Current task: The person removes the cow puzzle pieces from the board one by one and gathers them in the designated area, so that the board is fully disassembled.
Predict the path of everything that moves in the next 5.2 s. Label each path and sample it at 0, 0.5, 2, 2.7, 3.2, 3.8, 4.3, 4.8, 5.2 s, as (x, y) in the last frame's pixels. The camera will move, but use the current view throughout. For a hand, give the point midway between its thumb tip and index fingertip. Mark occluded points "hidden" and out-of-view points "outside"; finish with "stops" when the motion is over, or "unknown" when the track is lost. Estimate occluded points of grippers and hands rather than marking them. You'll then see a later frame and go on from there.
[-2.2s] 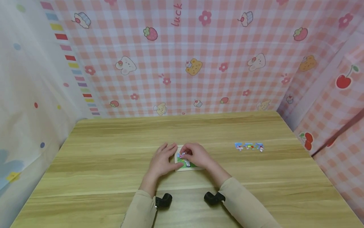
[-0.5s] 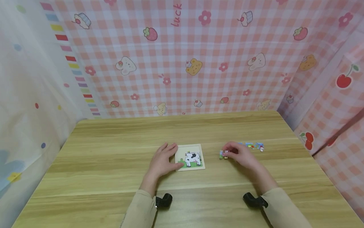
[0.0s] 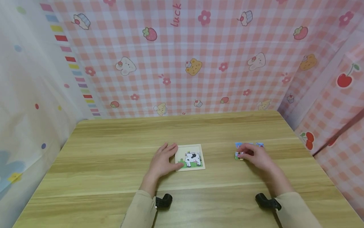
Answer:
right hand: (234, 152) (238, 152) (199, 150) (187, 152) (186, 155) (186, 154) (186, 154) (186, 151) (188, 150)

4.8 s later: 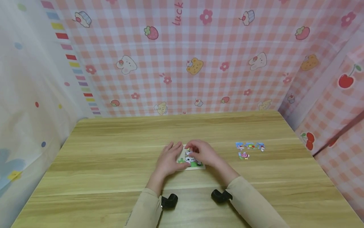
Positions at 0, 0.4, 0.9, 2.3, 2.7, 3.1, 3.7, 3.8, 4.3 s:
white cow body puzzle piece: (189, 155) (192, 154) (207, 155) (256, 156) stops
right hand: (186, 151) (188, 149) (204, 149) (249, 149) (250, 149) (244, 147) (205, 151) (201, 151) (193, 153)

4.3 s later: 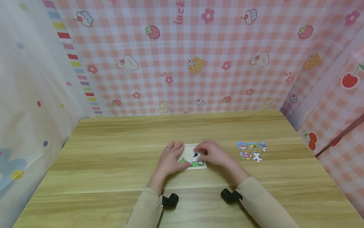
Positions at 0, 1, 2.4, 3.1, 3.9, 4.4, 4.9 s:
black-spotted cow puzzle piece: (197, 155) (197, 155) (198, 153) (235, 152) (266, 154) stops
right hand: (194, 153) (195, 154) (196, 150) (230, 147) (262, 149) (263, 152) (263, 152)

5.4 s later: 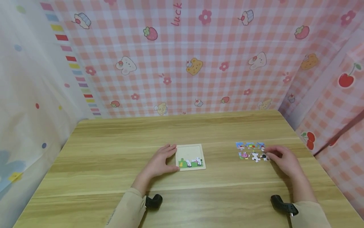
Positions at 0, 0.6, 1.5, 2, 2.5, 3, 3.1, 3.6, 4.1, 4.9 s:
green and yellow corner puzzle piece: (182, 163) (182, 163) (182, 163) (182, 163) (182, 163) (182, 163) (182, 163) (186, 163) (208, 164) (244, 168)
right hand: (261, 149) (224, 150) (183, 158) (181, 160) (182, 159) (181, 157) (181, 157) (185, 156) (206, 158) (240, 161)

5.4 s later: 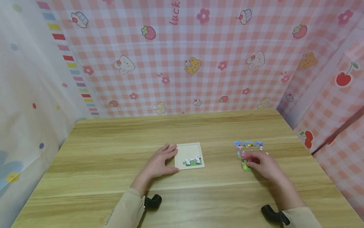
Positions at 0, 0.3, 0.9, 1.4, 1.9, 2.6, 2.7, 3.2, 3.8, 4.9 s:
cow front legs puzzle piece: (188, 163) (188, 163) (188, 163) (188, 163) (188, 163) (188, 163) (188, 163) (188, 163) (188, 162) (207, 161)
right hand: (240, 159) (240, 158) (228, 156) (199, 158) (189, 157) (187, 159) (187, 160) (187, 160) (187, 159) (206, 155)

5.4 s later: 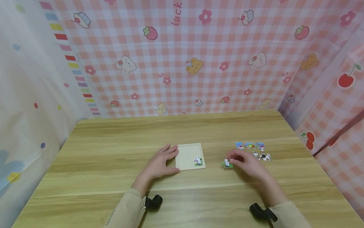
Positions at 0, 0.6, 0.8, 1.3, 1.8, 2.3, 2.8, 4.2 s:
cow front legs puzzle piece: (227, 163) (252, 165) (258, 167) stops
right hand: (225, 158) (248, 159) (254, 160) (254, 161) (250, 153) (212, 155) (196, 156) (195, 159)

